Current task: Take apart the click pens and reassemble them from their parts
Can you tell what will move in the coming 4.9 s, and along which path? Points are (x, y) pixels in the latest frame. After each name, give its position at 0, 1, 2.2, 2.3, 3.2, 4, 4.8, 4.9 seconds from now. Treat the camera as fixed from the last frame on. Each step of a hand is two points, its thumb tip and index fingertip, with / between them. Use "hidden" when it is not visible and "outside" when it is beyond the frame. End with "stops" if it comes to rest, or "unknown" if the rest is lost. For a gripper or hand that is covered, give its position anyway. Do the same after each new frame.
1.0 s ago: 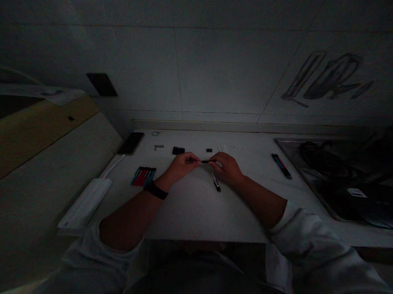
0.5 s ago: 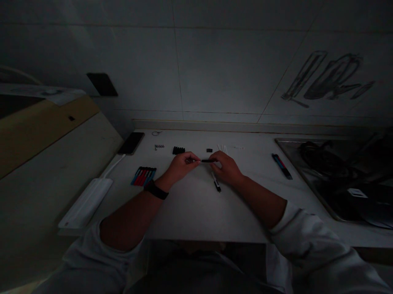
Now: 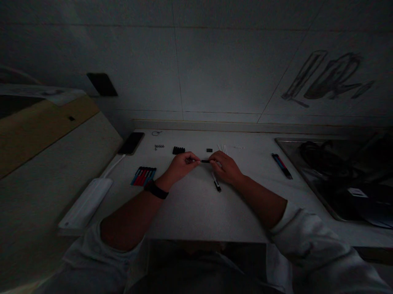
right hand: (211, 163)/(209, 162) (211, 165)/(209, 163) (216, 154)/(213, 150) (216, 154)/(213, 151) (216, 155)/(214, 154) (210, 160)/(212, 158) (209, 161)/(210, 160) (209, 161)/(210, 160)

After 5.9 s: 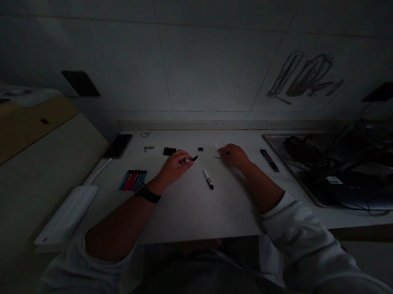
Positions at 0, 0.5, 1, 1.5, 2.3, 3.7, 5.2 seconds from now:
white click pen barrel: (208, 180) (208, 180) (208, 180) (208, 180) (208, 180) (208, 180) (212, 153)
thin white ink refill: (219, 150) (220, 152) (222, 157) (202, 156) (197, 159) (197, 155) (197, 154)
left hand: (192, 162)/(192, 161) (192, 162)/(193, 162) (192, 163)/(193, 162) (191, 162)/(190, 161) (191, 163)/(190, 161) (187, 159)/(186, 157) (186, 158)/(186, 156)
right hand: (223, 154)/(219, 151) (225, 156)/(222, 155) (229, 167)/(227, 167) (211, 157)/(209, 157) (207, 159)/(205, 160) (206, 159)/(209, 158) (209, 153)/(208, 153)

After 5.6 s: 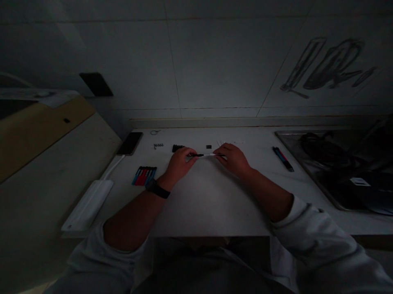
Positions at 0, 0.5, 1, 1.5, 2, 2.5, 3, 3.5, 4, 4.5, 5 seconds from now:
white click pen barrel: (217, 154) (214, 158) (214, 159) (213, 160) (214, 159) (213, 160) (213, 160) (213, 160) (212, 161) (212, 161) (211, 151)
left hand: (197, 158)/(196, 155) (200, 160)/(199, 158) (201, 160)/(200, 160) (200, 159)/(199, 164) (201, 160)/(200, 154) (201, 163)/(200, 157) (201, 162)/(200, 158) (201, 163)/(200, 158) (202, 162)/(201, 158) (201, 161)/(201, 162) (198, 157)/(198, 155)
right hand: (215, 156)/(213, 155) (212, 159)/(210, 157) (211, 159)/(210, 158) (211, 160)/(209, 159) (210, 160)/(209, 159) (210, 161)/(208, 159) (210, 161)/(209, 159) (210, 161)/(209, 159) (210, 162)/(208, 160) (210, 163)/(208, 161) (215, 151)/(217, 149)

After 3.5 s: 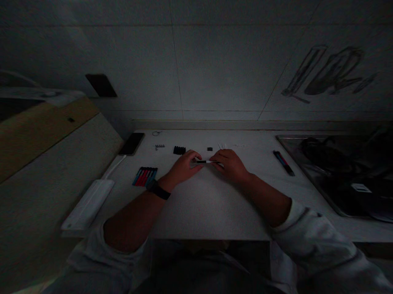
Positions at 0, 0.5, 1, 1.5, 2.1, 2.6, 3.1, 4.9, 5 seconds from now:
white click pen barrel: (214, 163) (213, 163) (213, 163) (213, 153) (237, 145) (236, 148) (237, 148) hidden (277, 163)
black pen grip section: (201, 162) (201, 162) (202, 163) (200, 157) (235, 157) (234, 159) (235, 159) hidden hidden
left hand: (203, 165)/(202, 160) (203, 164)/(202, 161) (202, 163)/(202, 164) (200, 159)/(199, 157) stops
right hand: (211, 163)/(210, 162) (211, 164)/(210, 162) (211, 165)/(209, 163) (217, 154)/(218, 152) (238, 139)/(240, 133) stops

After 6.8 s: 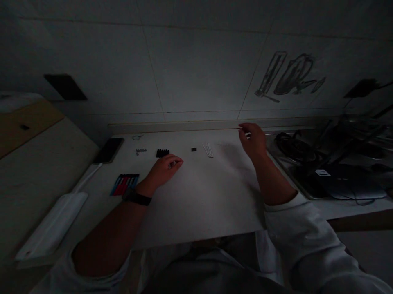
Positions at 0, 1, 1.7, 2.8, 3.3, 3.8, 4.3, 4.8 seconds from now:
blue click pen barrel: (133, 183) (133, 183) (146, 182) (185, 159) (183, 159) (180, 160) (185, 163) (186, 163)
left hand: (182, 162)/(183, 163) (132, 171)/(136, 166) (144, 188)/(141, 188) (186, 157)/(186, 156) (185, 158)/(185, 156) (185, 161)/(185, 158) (189, 165)/(187, 162) (189, 166)/(188, 163)
right hand: (241, 131)/(239, 126) (199, 170)/(196, 172) (199, 170)/(196, 171) (206, 152)/(203, 147) (230, 145)/(228, 142) (219, 142)/(220, 142) (195, 157)/(195, 158) (193, 161)/(191, 160)

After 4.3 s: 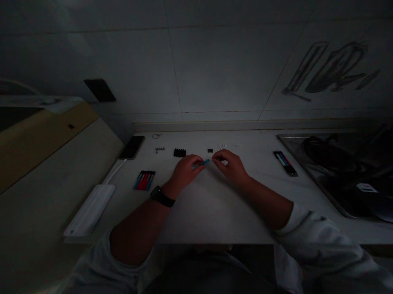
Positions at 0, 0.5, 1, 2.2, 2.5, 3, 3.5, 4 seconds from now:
blue click pen barrel: (202, 164) (204, 165) (205, 164) (220, 184) stops
black pen grip section: (185, 153) (185, 153) (185, 153) (185, 153) (185, 153) (185, 153) (190, 154) (209, 152)
small silver pen tip: (157, 152) (157, 152) (157, 152) hidden hidden (170, 150) (174, 152) (196, 156)
left hand: (205, 166)/(203, 163) (206, 167)/(205, 165) (207, 167)/(205, 163) (153, 151)/(154, 148) (156, 153)/(157, 151) (170, 151)/(170, 151) (174, 154)/(172, 154) (195, 157)/(193, 155)
right hand: (213, 160)/(212, 160) (211, 163)/(208, 162) (212, 162)/(211, 160) (216, 171)/(214, 172) (213, 164)/(209, 164) (194, 159)/(188, 155) (193, 154)/(191, 155) (210, 156)/(207, 152)

